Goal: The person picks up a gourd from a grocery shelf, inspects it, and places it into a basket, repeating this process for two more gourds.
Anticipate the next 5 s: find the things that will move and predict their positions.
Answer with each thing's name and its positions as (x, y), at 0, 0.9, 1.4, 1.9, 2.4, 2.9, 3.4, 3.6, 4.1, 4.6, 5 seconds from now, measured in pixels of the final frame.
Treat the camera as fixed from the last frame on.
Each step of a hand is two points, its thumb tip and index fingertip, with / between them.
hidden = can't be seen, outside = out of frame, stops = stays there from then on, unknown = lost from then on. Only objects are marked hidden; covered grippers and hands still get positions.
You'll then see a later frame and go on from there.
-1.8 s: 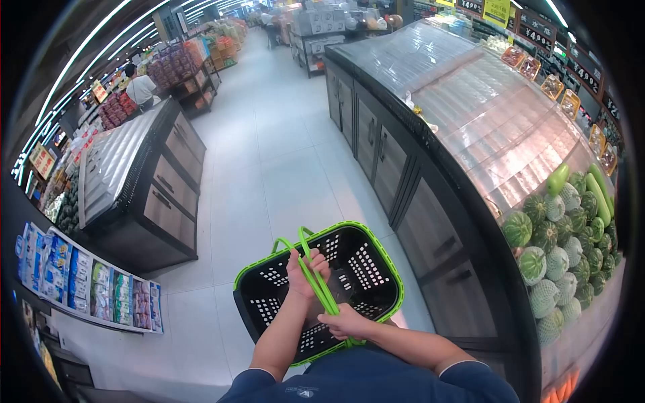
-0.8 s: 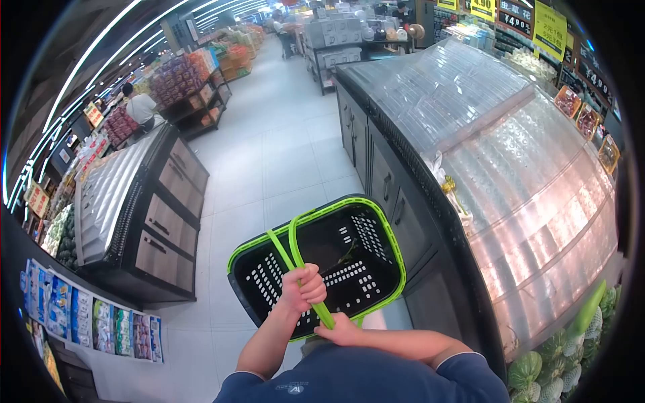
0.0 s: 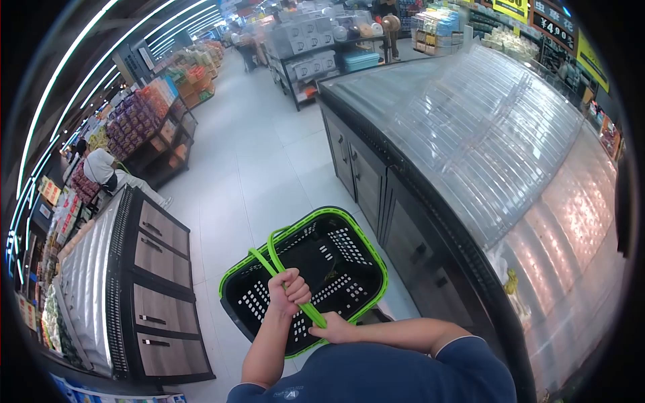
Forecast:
black shopping basket with green rim: (304, 280) (261, 134) (251, 122) (255, 87) (272, 78) (288, 67) (317, 55) (332, 50) (361, 49) (377, 45) (392, 43)
left hand: (290, 271)/(285, 285) (255, 128)/(251, 135) (246, 115)/(243, 119) (254, 83)/(251, 86) (273, 75)/(270, 77) (291, 65)/(287, 66) (319, 53)/(315, 53) (333, 49)/(329, 49) (361, 48)/(358, 47) (379, 44)/(376, 43) (394, 42)/(391, 41)
right hand: (310, 332)/(318, 332) (263, 160)/(263, 162) (251, 138)/(256, 141) (254, 97)/(257, 99) (268, 87)/(270, 88) (282, 73)/(282, 73) (309, 61)/(310, 62) (323, 56)/(323, 57) (351, 52)/(351, 54) (369, 47)/(369, 48) (384, 44)/(384, 45)

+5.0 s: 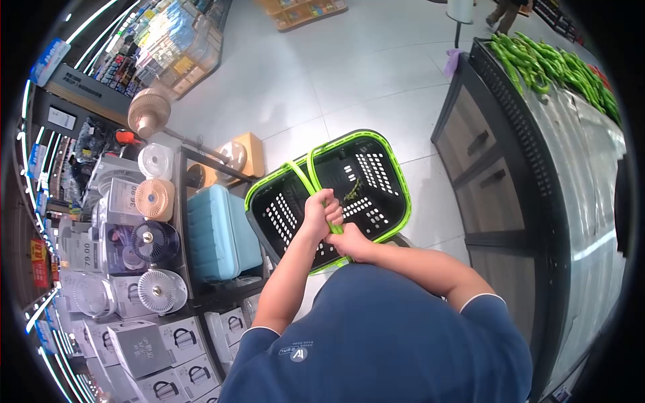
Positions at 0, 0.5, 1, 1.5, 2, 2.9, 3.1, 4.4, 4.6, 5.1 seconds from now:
black shopping basket with green rim: (329, 199) (320, 101) (332, 35) (364, 2) outside (483, 13) (497, 16) (523, 29) (528, 30) (535, 34)
left hand: (332, 192)/(325, 205) (331, 92)/(325, 100) (340, 30)/(333, 33) outside outside (484, 12)/(481, 10) (496, 14)/(494, 12) (522, 26)/(520, 25) (527, 27)/(526, 25) (534, 32)/(533, 31)
right hand: (326, 238)/(334, 242) (323, 131)/(330, 134) (328, 53)/(332, 54) (352, 12)/(355, 14) outside (470, 9)/(471, 11) (484, 11)/(485, 13) (515, 24)/(515, 25) (521, 25)/(521, 26) (528, 30)/(528, 31)

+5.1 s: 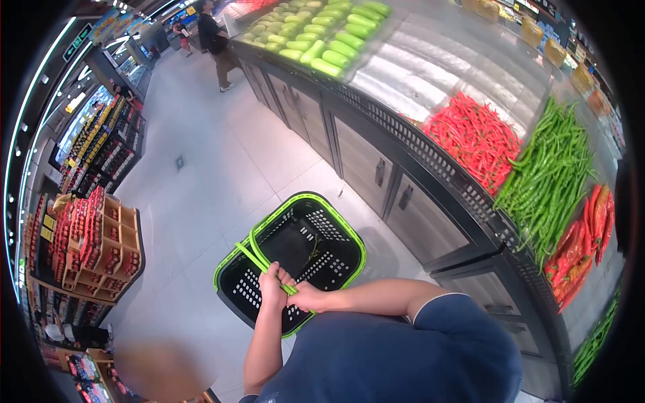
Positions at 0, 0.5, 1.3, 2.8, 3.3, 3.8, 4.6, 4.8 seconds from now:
black shopping basket with green rim: (290, 262) (241, 190) (269, 122) (286, 141) (290, 146) (294, 156) stops
left hand: (278, 263)/(277, 271) (243, 189)/(242, 188) (263, 126)/(264, 128) (275, 132)/(277, 132) (271, 134)/(273, 135) (272, 146)/(271, 143) (248, 159)/(247, 160) (249, 151)/(248, 153)
right hand: (288, 302)/(294, 303) (239, 221)/(242, 223) (258, 137)/(256, 138) (297, 160)/(298, 163) (309, 173)/(309, 174) (311, 184)/(317, 189) (286, 145)/(289, 151) (289, 137)/(288, 143)

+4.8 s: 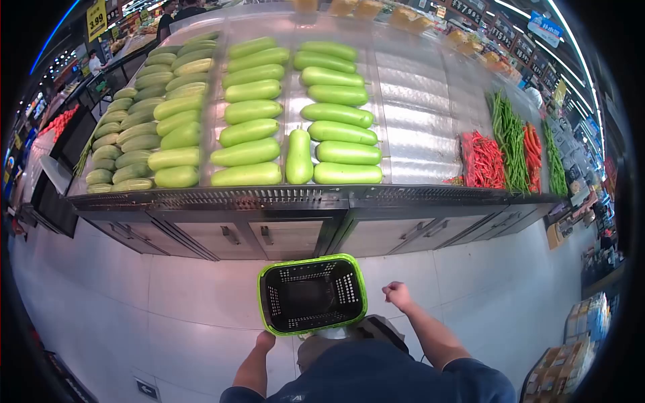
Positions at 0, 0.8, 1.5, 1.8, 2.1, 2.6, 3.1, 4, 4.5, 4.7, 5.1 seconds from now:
green bottle gourd with stem: (348, 153) (348, 153) (347, 153) (349, 151) (344, 148) (343, 143) (353, 149) (395, 241) (375, 250) (374, 258) (376, 257)
left hand: (274, 338)/(272, 339) (312, 345)/(313, 347) (332, 355)/(332, 357) (331, 353)/(331, 354) (324, 347)/(324, 348) (318, 341)/(319, 342) (320, 314)/(320, 314) (371, 251)/(360, 239) (390, 270)/(358, 249) (385, 276)/(353, 257) (405, 271)/(371, 245)
right hand: (384, 288)/(385, 292) (387, 159)/(389, 148) (374, 161)/(380, 145) (372, 160)/(378, 144) (359, 156)/(364, 138) (359, 145)/(360, 121) (377, 158)/(370, 132) (425, 248)/(431, 221) (413, 244)/(398, 228) (412, 237)/(390, 244) (403, 238)/(381, 248)

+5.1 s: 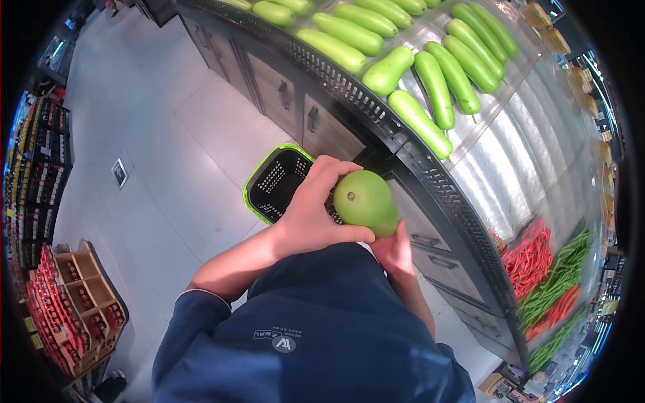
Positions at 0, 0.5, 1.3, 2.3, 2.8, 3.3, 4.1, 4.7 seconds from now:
green bottle gourd with stem: (366, 204) (374, 213) (362, 198) (381, 221) (368, 228) (341, 225) (264, 262) (225, 253)
left hand: (368, 237)/(363, 171) (369, 251)/(377, 177) (347, 207)/(335, 172) (323, 222)/(338, 209) (317, 209)/(331, 222) (302, 210)/(314, 212) (230, 271)/(245, 218) (197, 246)/(219, 216)
right hand: (408, 217)/(381, 205) (411, 219)/(378, 220) (413, 236)/(405, 206) (437, 246)/(425, 209) (428, 237)/(414, 221) (390, 247)/(389, 233) (296, 294)/(320, 273) (255, 293)/(264, 278)

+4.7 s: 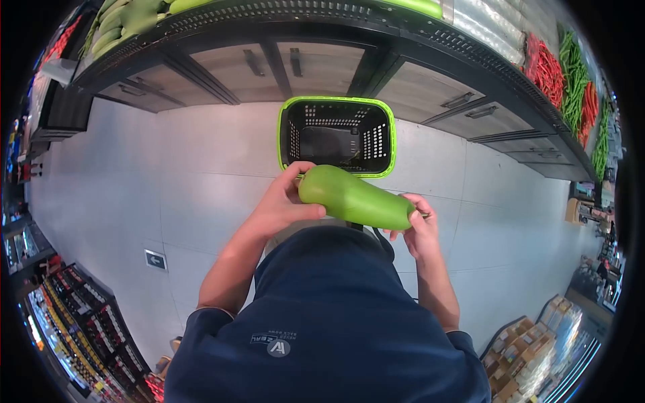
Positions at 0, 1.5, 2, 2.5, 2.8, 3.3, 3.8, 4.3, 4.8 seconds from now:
green bottle gourd with stem: (356, 198) (311, 144) (319, 143) (342, 147) stops
left hand: (326, 213)/(321, 168) (322, 143)/(310, 145) (328, 142)/(317, 141) (348, 151)/(335, 138) (343, 153)/(341, 150) (309, 127)/(307, 128) (287, 18)/(297, 11) outside outside
right hand: (411, 211)/(402, 195) (329, 167)/(333, 171) (318, 192)/(316, 193) (320, 191)/(320, 191) (320, 189)/(321, 188) (330, 189)/(334, 189) (358, 165)/(347, 175) (334, 149)/(338, 151) (339, 139)/(336, 143)

